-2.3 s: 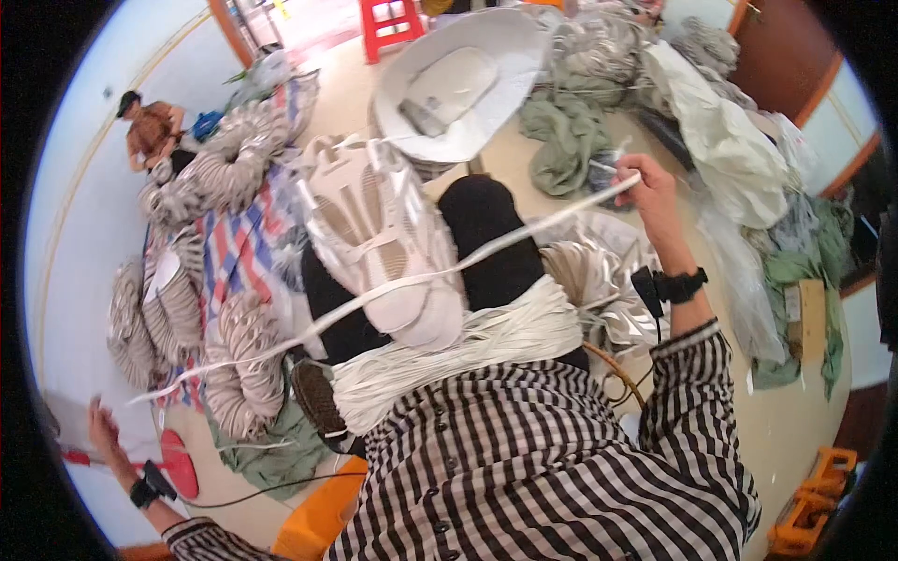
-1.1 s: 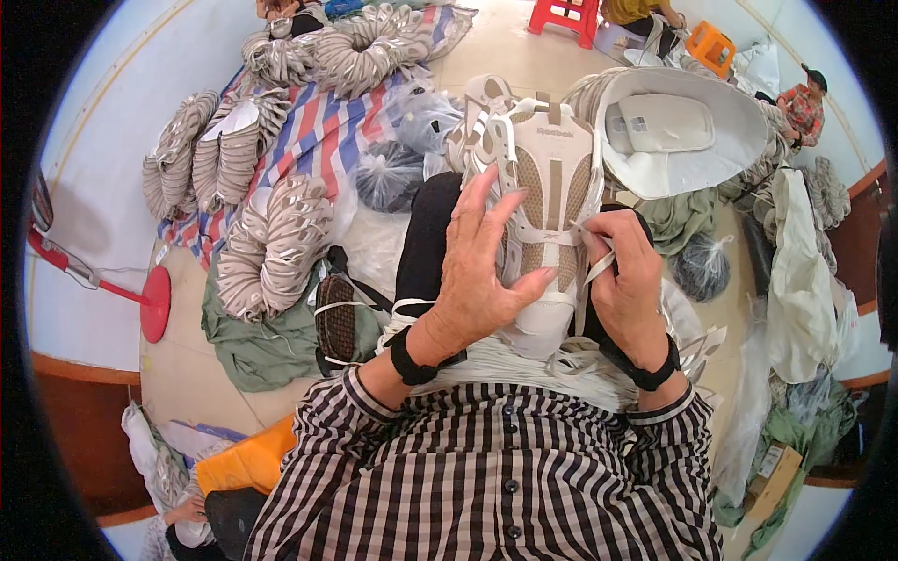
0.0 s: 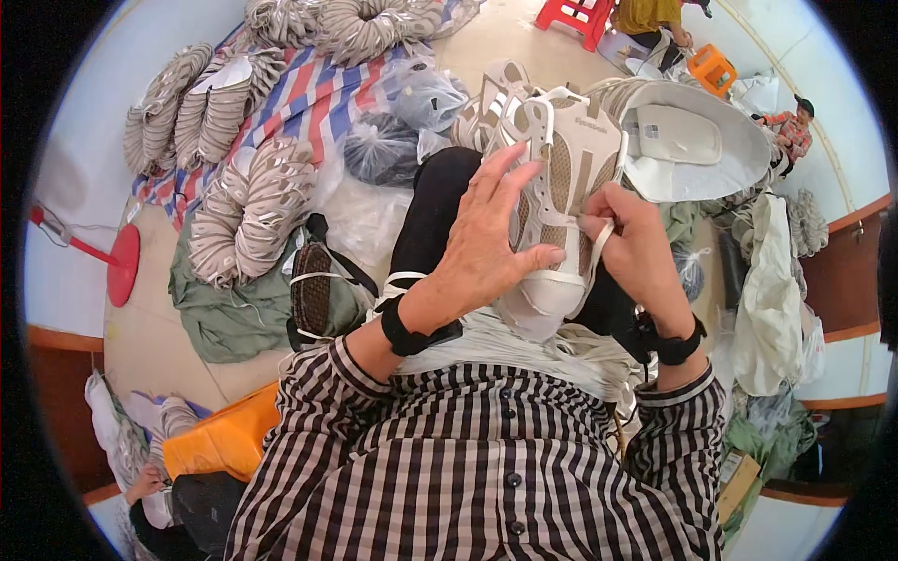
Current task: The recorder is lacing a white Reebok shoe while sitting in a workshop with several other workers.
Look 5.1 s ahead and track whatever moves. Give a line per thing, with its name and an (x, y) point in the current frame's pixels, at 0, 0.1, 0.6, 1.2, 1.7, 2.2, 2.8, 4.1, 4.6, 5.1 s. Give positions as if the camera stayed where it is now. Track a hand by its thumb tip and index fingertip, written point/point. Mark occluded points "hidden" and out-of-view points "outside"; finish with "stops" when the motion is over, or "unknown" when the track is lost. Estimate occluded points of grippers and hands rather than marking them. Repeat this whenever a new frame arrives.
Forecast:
white flat shoelace: (598, 250) (597, 248) (583, 263) (596, 253) (580, 237) (589, 241) (552, 205) (567, 234) (551, 205) (546, 202)
left hand: (560, 260)/(534, 163) (561, 259)/(534, 161) (563, 259)/(534, 160) (538, 224)/(542, 193) (551, 205)/(547, 194) (554, 205)/(548, 192) (236, 178)/(235, 167) (445, 224)/(458, 215) (345, 186)/(356, 178) (270, 190)/(282, 177)
right hand: (588, 220)/(596, 214) (586, 220)/(592, 216) (594, 230)/(586, 209) (597, 224)/(597, 213) (579, 215)/(580, 207) (578, 218)/(586, 204) (646, 220)/(627, 243) (642, 412)/(631, 403) (692, 286)/(708, 259) (625, 269)/(630, 268)

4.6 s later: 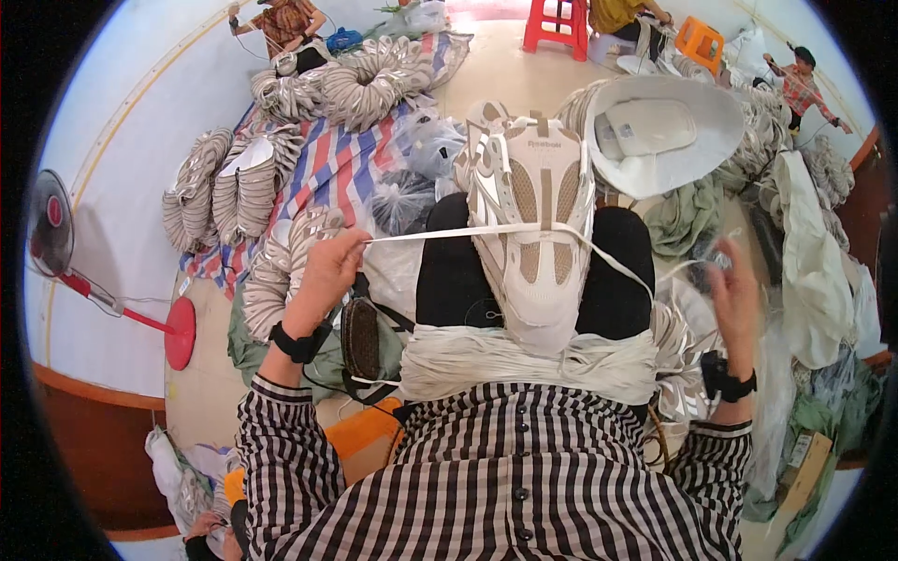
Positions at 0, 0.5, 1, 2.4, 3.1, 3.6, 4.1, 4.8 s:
left hand: (363, 247)/(371, 238) (303, 258)/(311, 246) (268, 263)/(268, 263) (151, 364)/(151, 372) (140, 386)/(140, 389) (183, 269)/(185, 260) (463, 211)/(470, 201) (497, 248)/(501, 239)
right hand: (708, 272)/(718, 240) (629, 271)/(634, 270) (759, 264)/(761, 243) (841, 386)/(846, 380) (853, 391)/(855, 388) (696, 233)/(689, 225) (587, 233)/(591, 230) (583, 245)/(587, 240)

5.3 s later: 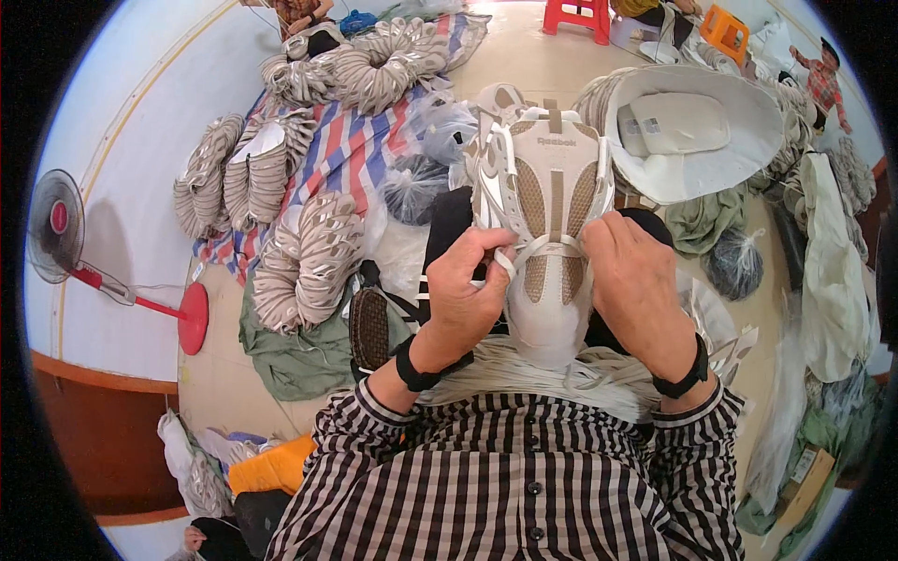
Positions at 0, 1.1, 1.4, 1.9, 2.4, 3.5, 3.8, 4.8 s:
white and beige Reebok shoe upper: (550, 234) (562, 230) (554, 229) (560, 262) (607, 222) (638, 211) (643, 205) (676, 211)
white flat shoelace: (550, 243) (569, 244) (551, 244) (483, 283) (515, 260) (541, 247) (548, 243) (596, 237)
left hand: (502, 255)/(510, 238) (517, 253)/(552, 223) (485, 219)/(518, 195) (527, 248)/(526, 228) (551, 231)/(556, 215) (609, 216)/(611, 203) (610, 207)/(615, 191) (658, 191)/(664, 179)
right hand: (599, 258)/(597, 247) (599, 250)/(596, 240) (621, 235)/(617, 222) (592, 244)/(590, 231) (625, 251)/(606, 227) (627, 233)/(610, 217) (619, 231)/(606, 220) (660, 216)/(649, 188)

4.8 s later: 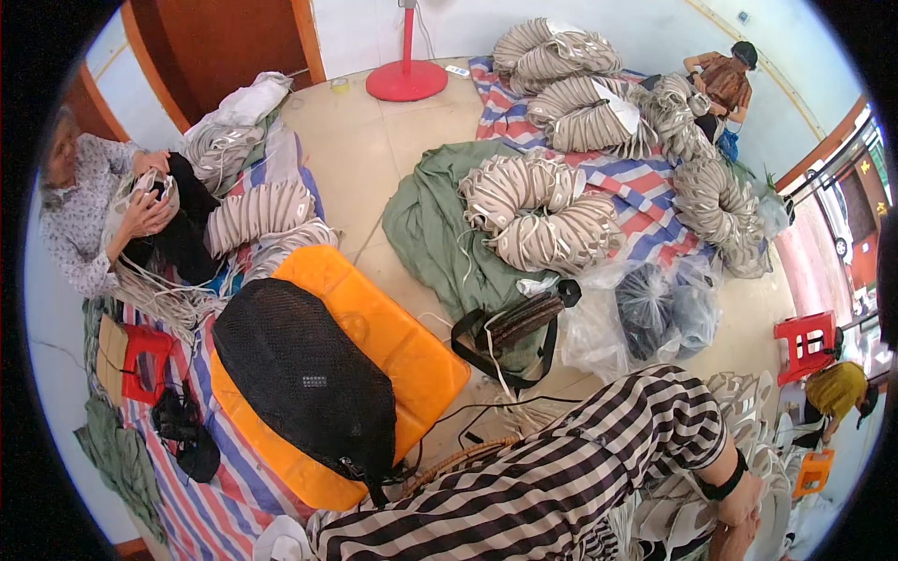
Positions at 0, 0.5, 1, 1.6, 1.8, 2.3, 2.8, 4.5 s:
white flat shoelace: (685, 491) hidden hidden (685, 536) (698, 529) (689, 533) (688, 536) (676, 542)
left hand: (724, 514)/(729, 512) (716, 519)/(719, 515) (707, 522)/(708, 520) (705, 499)/(705, 496) (703, 497)/(704, 494) (702, 499)/(703, 495) (701, 503)/(702, 500) (706, 491)/(709, 489)
right hand: (716, 526)/(730, 512) (718, 525)/(728, 518) (718, 520)/(709, 529) (721, 510)/(719, 512) (735, 508)/(732, 510) (713, 519)/(708, 525) (709, 515)/(704, 529) (711, 510)/(712, 509)

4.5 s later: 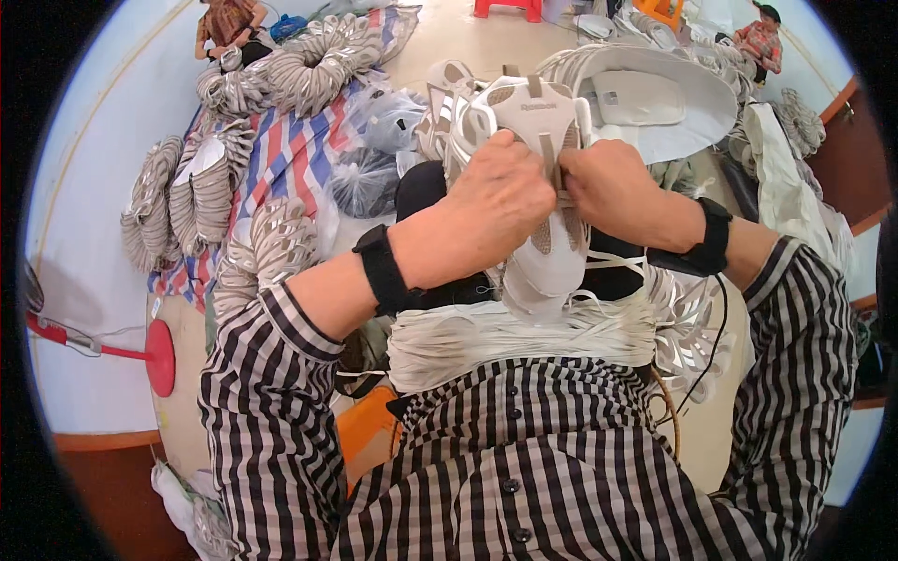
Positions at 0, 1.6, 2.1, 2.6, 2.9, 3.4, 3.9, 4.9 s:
white and beige Reebok shoe upper: (547, 208) (555, 209) (566, 227) (566, 227) (567, 221) (548, 213) (514, 211) (521, 199)
white flat shoelace: (596, 255) (590, 236) (600, 254) (601, 249) (602, 256) (568, 202) (548, 205) (532, 198)
left hand: (520, 205)/(519, 200) (528, 201)/(528, 197) (546, 209)/(542, 208) (546, 203)/(544, 203) (536, 204)/(537, 200) (514, 206)/(506, 202) (491, 194)/(470, 199) (516, 112)/(511, 130)
right hand: (574, 186)/(576, 181) (585, 195)/(583, 181) (601, 185)/(606, 182) (591, 186)/(602, 201) (581, 180)/(583, 179) (535, 119)/(542, 139) (513, 131)/(511, 144) (531, 107)/(526, 126)

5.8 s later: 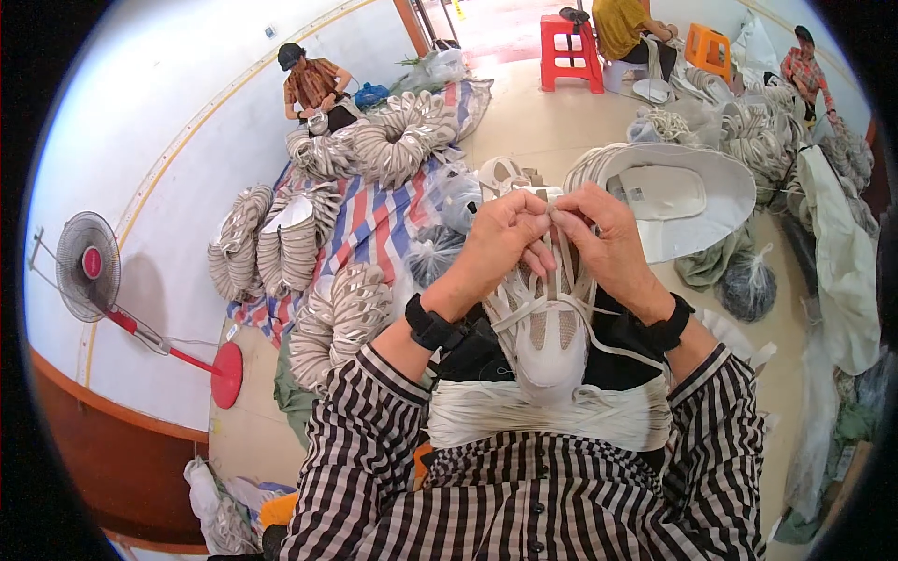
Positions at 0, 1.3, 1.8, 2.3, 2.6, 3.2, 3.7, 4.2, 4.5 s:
white flat shoelace: (550, 302) (519, 318) (537, 308) (548, 301) (543, 301) (578, 305) (560, 261) (551, 303) (546, 305)
left hand: (545, 218)/(550, 218) outside unknown
right hand: (560, 220)/(557, 215) (556, 219)/(547, 204) (586, 205)/(560, 195) (563, 227)/(548, 256) (541, 219)/(537, 251) (523, 213)/(522, 242) (522, 213)/(520, 238) (523, 220)/(521, 251) (502, 234)/(505, 262)

